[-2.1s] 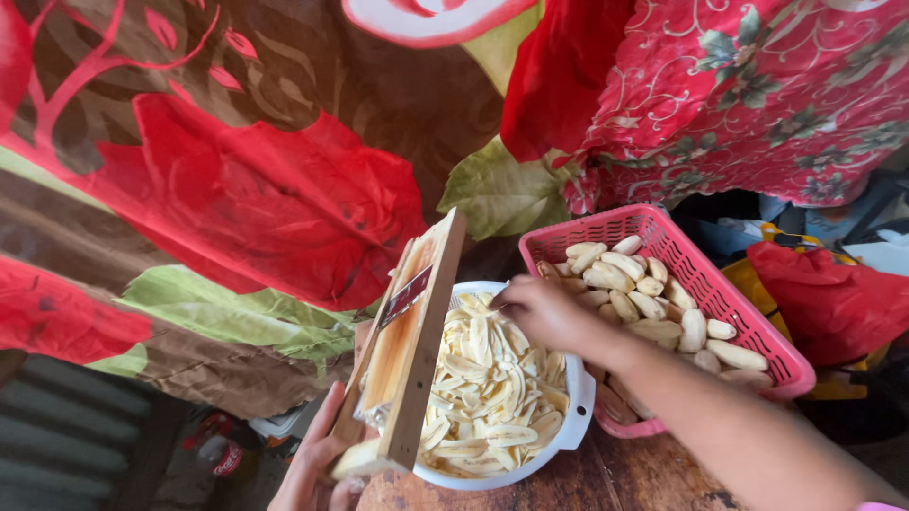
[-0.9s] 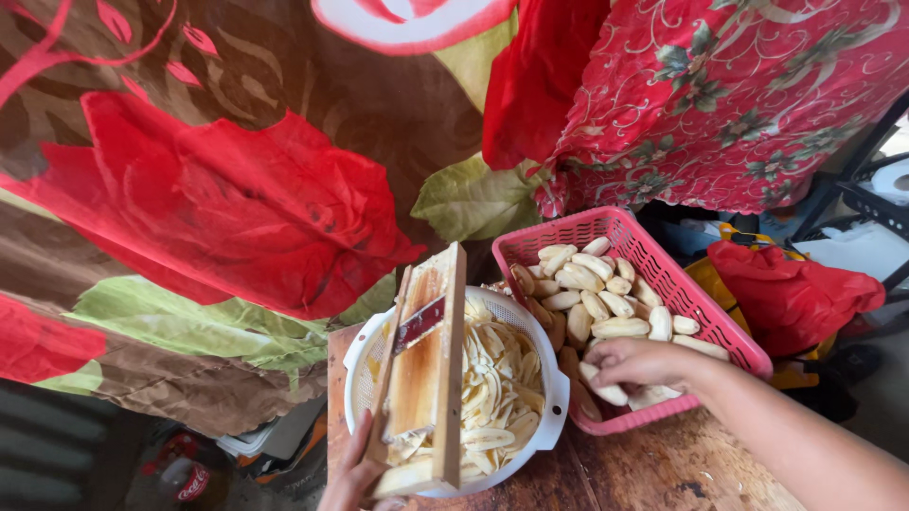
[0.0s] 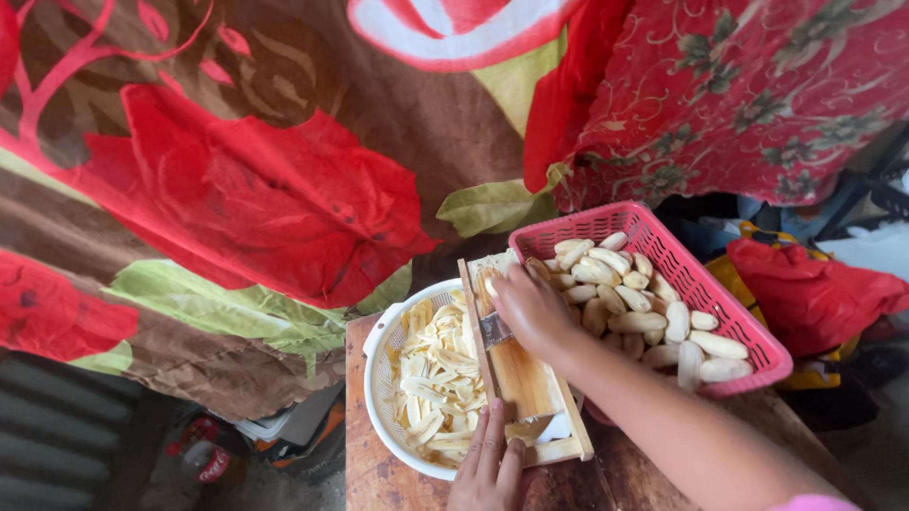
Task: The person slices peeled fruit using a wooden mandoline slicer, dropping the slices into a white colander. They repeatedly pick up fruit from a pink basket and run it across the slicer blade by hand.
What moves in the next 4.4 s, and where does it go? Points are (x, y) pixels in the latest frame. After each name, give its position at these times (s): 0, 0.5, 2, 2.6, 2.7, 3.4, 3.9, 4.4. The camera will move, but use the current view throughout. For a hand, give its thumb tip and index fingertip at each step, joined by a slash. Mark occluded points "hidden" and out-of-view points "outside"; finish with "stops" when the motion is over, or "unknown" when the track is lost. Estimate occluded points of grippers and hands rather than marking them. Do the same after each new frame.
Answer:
wooden mandoline slicer: (520, 362) (515, 351) (535, 360) (535, 356) (529, 345) (529, 344) (528, 341) (538, 357)
peeled banana: (496, 288) (501, 343) (501, 302) (500, 296) (515, 340) (527, 377) (527, 352) (516, 306)
left hand: (539, 471)/(514, 442) (541, 471)/(515, 442) (557, 462)/(533, 424) stops
right hand: (496, 300)/(497, 290) (515, 375)/(506, 338) (501, 310)/(508, 306) (502, 293)/(518, 305) (522, 366)/(513, 340) (535, 402)/(524, 369) (538, 386)/(527, 351) (515, 324)/(510, 301)

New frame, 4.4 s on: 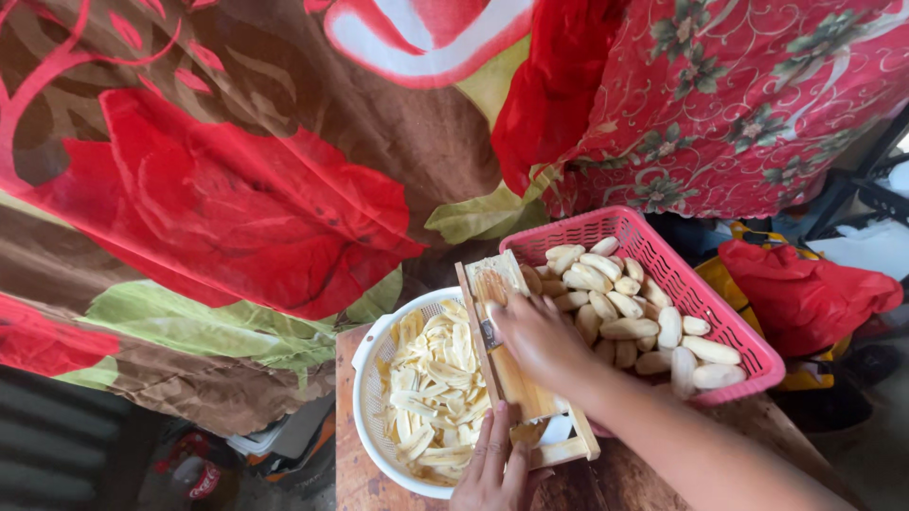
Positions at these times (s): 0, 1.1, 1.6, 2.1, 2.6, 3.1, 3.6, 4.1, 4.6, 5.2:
wooden mandoline slicer: (521, 363) (516, 358) (521, 360) (519, 360) (522, 357) (518, 352) (520, 361) (522, 360) (515, 352) (458, 324)
peeled banana: (496, 314) (515, 363) (500, 334) (493, 277) (496, 303) (516, 373) (495, 327) (501, 342) (488, 296) (467, 289)
left hand: (548, 469)/(519, 438) (550, 468)/(520, 440) (546, 469)/(518, 439) (548, 466)/(517, 439) (548, 468)/(519, 437) (549, 469)/(521, 436) (548, 472)/(518, 442) (550, 470)/(521, 442) (514, 435)/(499, 409) (406, 419)/(406, 385)
right hand: (496, 332)/(490, 308) (531, 390)/(508, 351) (512, 360)/(494, 332) (488, 311)/(475, 292) (497, 324)/(481, 301) (526, 400)/(503, 363) (498, 339)/(482, 317) (507, 361)/(487, 334) (485, 298)/(474, 289) (522, 292)/(518, 274)

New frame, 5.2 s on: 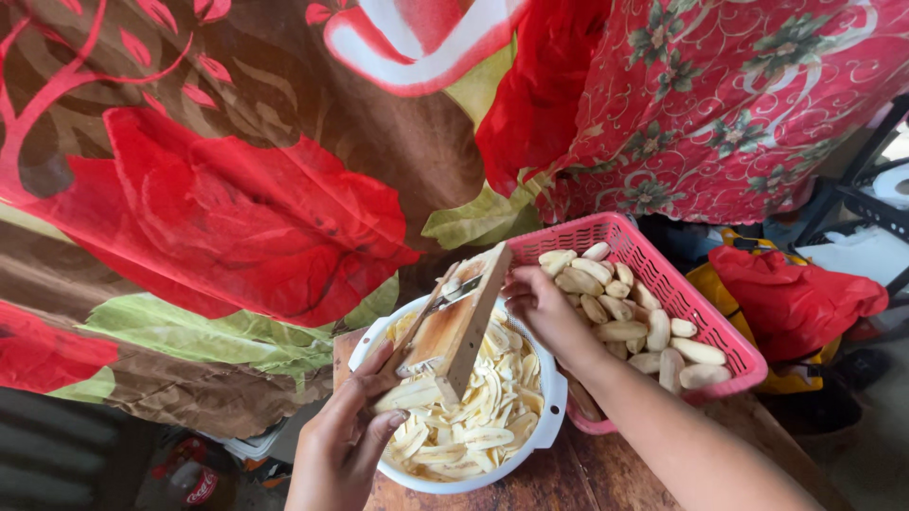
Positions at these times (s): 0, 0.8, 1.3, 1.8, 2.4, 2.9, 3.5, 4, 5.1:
wooden mandoline slicer: (447, 326) (429, 338) (427, 350) (512, 366) (499, 372) stops
white plastic colander: (457, 392) (457, 392) (455, 392) (437, 397) stops
peeled banana: (455, 292) (423, 282) (423, 282) (423, 282) (474, 340) (481, 362) (479, 369) (491, 383) (484, 358)
left hand: (396, 418)/(396, 385) (403, 452)/(385, 424) (402, 479)/(393, 451) (519, 471)/(485, 451) (516, 482)/(489, 456) (515, 479)/(491, 455) (515, 485)/(491, 454) stops
right hand: (512, 296)/(508, 279) (512, 356)/(510, 351) (473, 505)/(448, 474) (560, 335)/(539, 314) (482, 353)/(465, 331) (494, 384)/(476, 358) (489, 392)/(477, 358) (498, 407)/(483, 370) (491, 380)/(476, 356)

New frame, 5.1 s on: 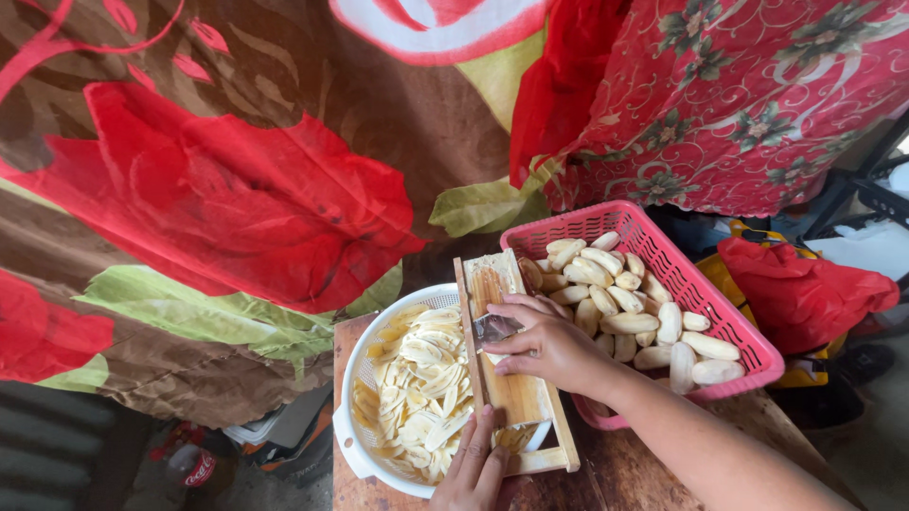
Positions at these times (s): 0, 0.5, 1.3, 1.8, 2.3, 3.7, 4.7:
peeled banana: (500, 356) (473, 331) (474, 333) (482, 356) (487, 354) (478, 336) (498, 361)
right hand: (501, 376)/(487, 351) (475, 344)/(467, 323) (482, 346)/(488, 338) (491, 372)/(476, 353) (495, 367)/(478, 347) (482, 345)/(479, 333) (496, 364)/(493, 357)

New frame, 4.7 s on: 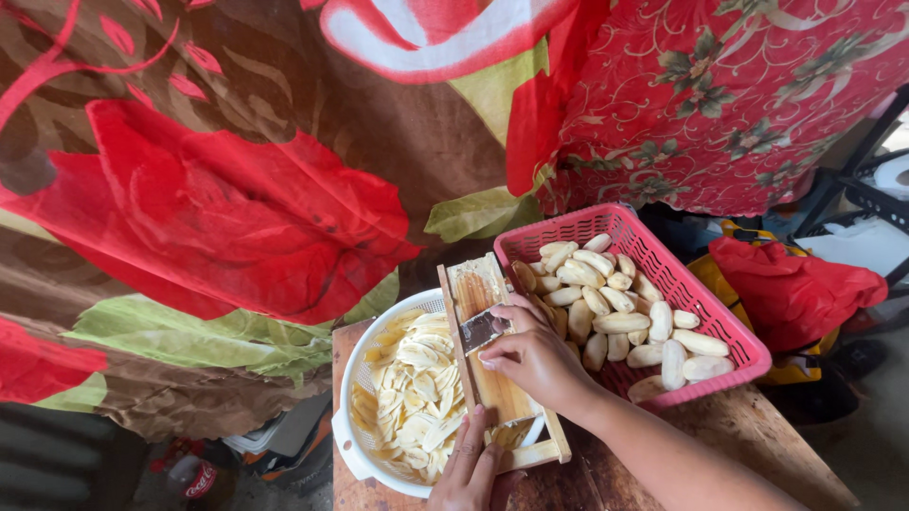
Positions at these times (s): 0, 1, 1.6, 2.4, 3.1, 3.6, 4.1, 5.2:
wooden mandoline slicer: (498, 363) (499, 366) (444, 361) (409, 349) (408, 340) (493, 359) (496, 352) (486, 357)
peeled banana: (490, 361) (480, 334) hidden hidden hidden hidden hidden hidden
peeled banana: (673, 363) (673, 363) (673, 363) (673, 363) (673, 363) (682, 359) (673, 367) (460, 326)
left hand: (519, 478)/(497, 448) (522, 475)/(495, 448) (432, 477)/(426, 458) (345, 473)/(356, 446) (360, 462)/(363, 436) (513, 472)/(489, 456) (538, 449)/(513, 432) (537, 456)/(509, 433)
right hand: (490, 364)/(488, 357) (476, 333)/(484, 318) (491, 304)/(496, 307) (466, 323)/(454, 311) (490, 352)/(484, 345) (668, 362)/(658, 352) (673, 365)/(661, 365) (471, 345)/(461, 313)

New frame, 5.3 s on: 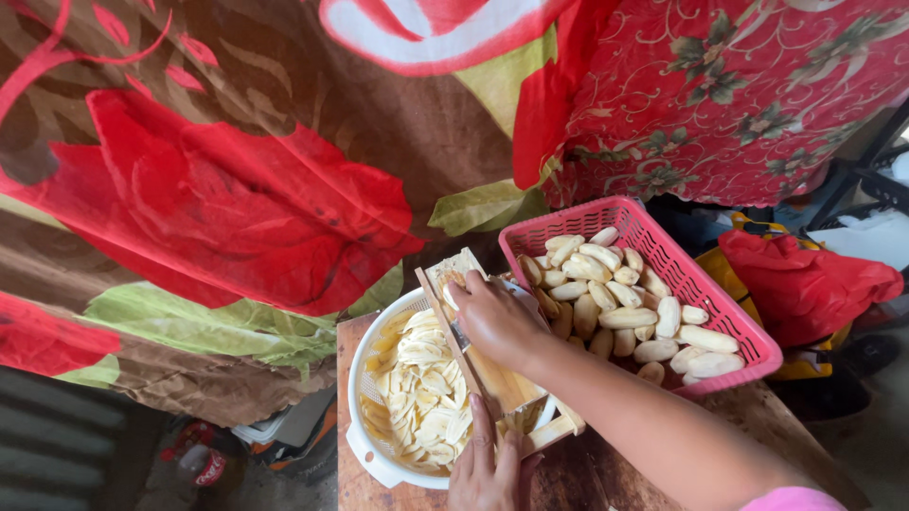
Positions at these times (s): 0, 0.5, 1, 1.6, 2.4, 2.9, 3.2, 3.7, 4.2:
peeled banana: (453, 294) (455, 300) (483, 372) (489, 376) (464, 280) (468, 286) (504, 373) (478, 319) (465, 282)
right hand: (462, 316)/(452, 288) (462, 319)/(455, 299) (505, 394)/(488, 354) (508, 410)/(494, 366) (463, 297)/(459, 277) (470, 304)/(464, 283) (519, 408)/(504, 372) (481, 341)/(477, 322) (463, 297)/(467, 293)

